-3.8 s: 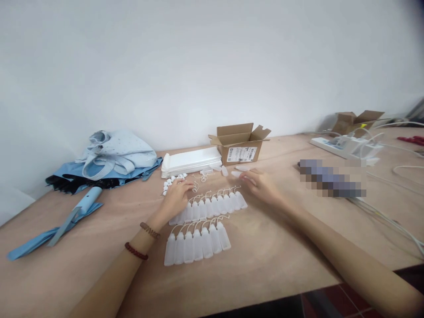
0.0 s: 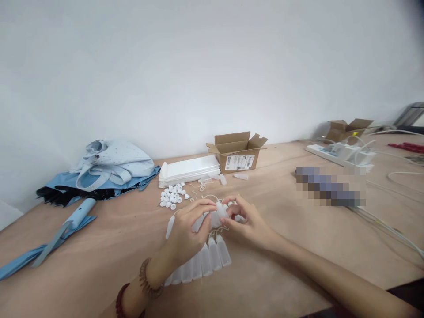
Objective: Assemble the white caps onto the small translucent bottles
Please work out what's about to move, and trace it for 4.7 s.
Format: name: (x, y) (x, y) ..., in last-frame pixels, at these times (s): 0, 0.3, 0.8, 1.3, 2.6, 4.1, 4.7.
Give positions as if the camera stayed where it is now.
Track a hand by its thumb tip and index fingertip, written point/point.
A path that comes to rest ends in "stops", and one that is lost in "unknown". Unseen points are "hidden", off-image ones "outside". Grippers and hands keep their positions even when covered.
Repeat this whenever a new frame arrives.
small translucent bottle: (222, 213) (221, 210) (222, 210) (223, 210) (234, 246) (232, 250) (232, 249)
thin white cap tether: (211, 196) (210, 195) (210, 194) (213, 189) hidden hidden (221, 228)
left hand: (210, 215)/(220, 211) (208, 213)/(218, 209) (210, 215)/(220, 208) (213, 216)/(220, 204) (237, 262)/(235, 235) (234, 266)/(230, 246) (180, 205)/(194, 202)
right hand: (222, 218)/(223, 206) (222, 217)/(223, 205) (223, 216)/(224, 205) (227, 211)/(225, 203) (234, 248)/(239, 249) (233, 250)/(242, 253) (244, 186)/(241, 180)

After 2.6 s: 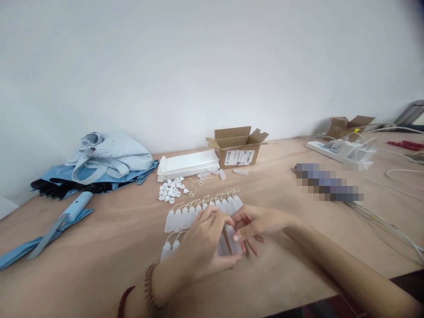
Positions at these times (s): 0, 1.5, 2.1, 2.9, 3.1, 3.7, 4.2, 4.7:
small translucent bottle: (241, 171) (241, 171) (240, 171) (242, 174) (241, 176) (222, 197) (218, 204) (222, 205)
thin white cap tether: (193, 188) (193, 188) (192, 189) (194, 185) (195, 186) (207, 193) stops
left hand: (235, 255)/(234, 229) (233, 259)/(229, 240) (179, 200)/(193, 197) (182, 194)/(195, 189) (188, 192)/(198, 188) (205, 199)/(206, 197) (208, 204)/(213, 200) (210, 207)/(220, 199)
right hand: (233, 241)/(238, 243) (232, 243)/(240, 246) (243, 182)/(241, 175) (243, 182)/(239, 179) (244, 180)/(239, 180) (228, 199)/(228, 196) (219, 211)/(217, 200) (219, 213)/(214, 199)

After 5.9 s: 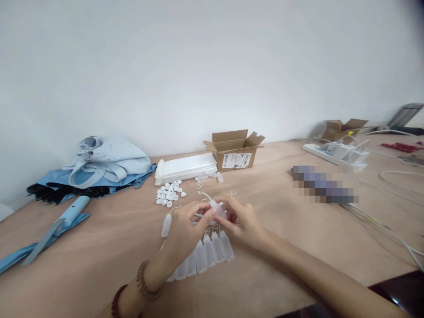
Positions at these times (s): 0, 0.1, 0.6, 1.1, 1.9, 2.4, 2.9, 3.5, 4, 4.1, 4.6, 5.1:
small translucent bottle: (218, 210) (218, 210) (217, 210) (218, 209) (222, 215) (237, 248) stops
small translucent bottle: (220, 178) (220, 178) (220, 178) (220, 178) (220, 178) (220, 178) (220, 178) (220, 178) (220, 177) (219, 177) (238, 186) (214, 205)
thin white cap tether: (205, 195) (205, 191) (209, 191) (218, 191) (217, 194) hidden hidden (225, 224) (225, 224) (225, 224) (225, 224) hidden
thin white cap tether: hidden hidden hidden hidden hidden hidden hidden (200, 183) (198, 183) (198, 183) (185, 194) (197, 206)
left hand: (212, 210)/(215, 210) (212, 209)/(215, 210) (215, 210)/(221, 209) (211, 211)/(217, 205) (227, 230)/(229, 210) (241, 261)/(244, 239) (241, 261)/(241, 242) (217, 214)/(216, 209) (196, 181)/(199, 182) (195, 181)/(197, 184) (183, 190)/(184, 189) (207, 202)/(206, 201)
right hand: (215, 217)/(214, 205) (214, 219)/(214, 206) (216, 218)/(216, 206) (214, 219)/(213, 205) (222, 221)/(223, 216) (245, 243)/(248, 253) (244, 242)/(245, 250) (231, 207)/(238, 216) (218, 180)/(219, 179) (220, 181)/(221, 181) (240, 186)/(239, 187) (227, 213)/(223, 218)

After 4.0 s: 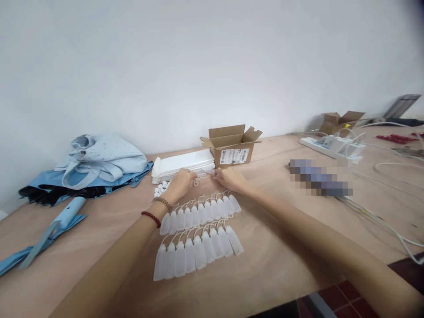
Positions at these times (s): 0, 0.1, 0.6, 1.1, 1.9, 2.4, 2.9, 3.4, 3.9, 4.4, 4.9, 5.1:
small translucent bottle: (217, 174) (216, 174) (235, 183) (212, 203) (212, 207) (213, 209) (220, 206) (227, 199) (241, 226) (244, 238) stops
thin white cap tether: (195, 181) (196, 181) (182, 192) (195, 205) (195, 204) (200, 202) (205, 195) (219, 177) hidden hidden hidden (234, 217)
left hand: (193, 179)/(196, 180) (193, 179)/(195, 182) (180, 189)/(181, 188) (204, 200)/(203, 199) (205, 202)/(206, 204) (210, 206)/(211, 206) (215, 212)/(220, 208) (227, 212)/(227, 192) (245, 237)/(245, 216) (252, 253)/(246, 232) (237, 230)/(234, 217) (201, 189)/(203, 190)
right hand: (216, 177)/(216, 176) (218, 178)/(219, 178) (238, 183)/(237, 184) (224, 211)/(222, 215) (225, 213)/(225, 221) (221, 216)/(219, 215) (220, 213)/(216, 202) (227, 194)/(222, 192) (241, 192)/(243, 206) (238, 197)/(243, 213) (236, 193)/(240, 207) (222, 176)/(222, 178)

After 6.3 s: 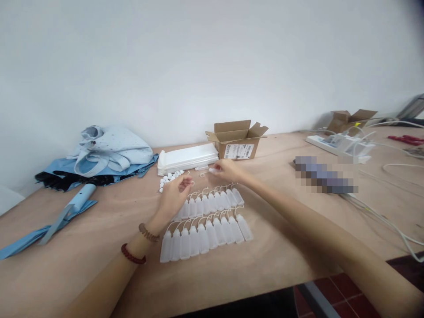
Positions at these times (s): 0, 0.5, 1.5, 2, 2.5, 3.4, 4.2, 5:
small translucent bottle: (214, 170) (217, 195) (220, 195) (224, 193) (231, 190) (255, 225) (252, 226) (252, 226)
small translucent bottle: (201, 168) (201, 168) (201, 168) (201, 168) (201, 168) (201, 168) (201, 165) (218, 174)
thin white cap tether: (190, 181) (202, 182) (211, 179) (220, 175) (226, 169) hidden (243, 207) (243, 207)
thin white cap tether: hidden hidden hidden (204, 174) (204, 174) (204, 174) (201, 173) (193, 178)
left hand: (193, 184)/(194, 182) (207, 195)/(210, 194) (210, 198)/(220, 191) (212, 199)/(219, 189) (232, 199)/(234, 183) (261, 238)/(255, 221) (200, 177)/(207, 177) (193, 179)/(197, 178)
right hand: (213, 172)/(216, 174) (222, 199)/(217, 193) (222, 200)/(216, 191) (225, 193)/(220, 187) (231, 187)/(226, 183) (253, 222)/(261, 224) (204, 166)/(197, 165) (214, 177)/(213, 174)

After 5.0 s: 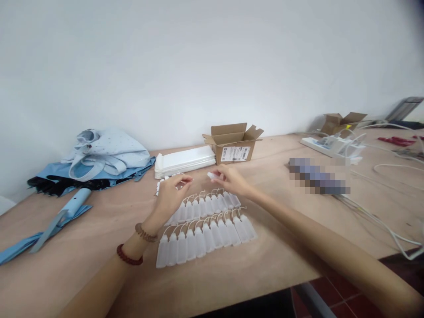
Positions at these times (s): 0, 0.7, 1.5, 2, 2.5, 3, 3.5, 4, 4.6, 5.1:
small translucent bottle: (215, 178) (211, 195) (212, 194) (212, 194) (213, 192) (218, 188) (217, 189) (215, 191) (214, 192) (210, 196)
thin white cap tether: (189, 182) (196, 179) (203, 185) (203, 183) (204, 181) (207, 180) (205, 181) (203, 182) (202, 184) (198, 184)
small white cap: hidden hidden hidden hidden hidden hidden hidden hidden (174, 190) (197, 197)
left hand: (190, 182)/(194, 182) (200, 194)/(204, 194) (204, 198)/(212, 195) (202, 198)/(212, 191) (195, 195)/(207, 189) (169, 196)/(176, 195) (172, 195)/(175, 200) (175, 194)/(174, 198) (178, 189)/(176, 194) (203, 198)/(197, 200)
right hand: (211, 180)/(210, 177) (210, 201)/(207, 196) (211, 198)/(210, 191) (211, 199)/(210, 190) (212, 196)/(214, 189) (216, 190)/(217, 185) (215, 190)/(215, 185) (214, 193)/(213, 188) (213, 195)/(212, 190) (212, 200)/(208, 195)

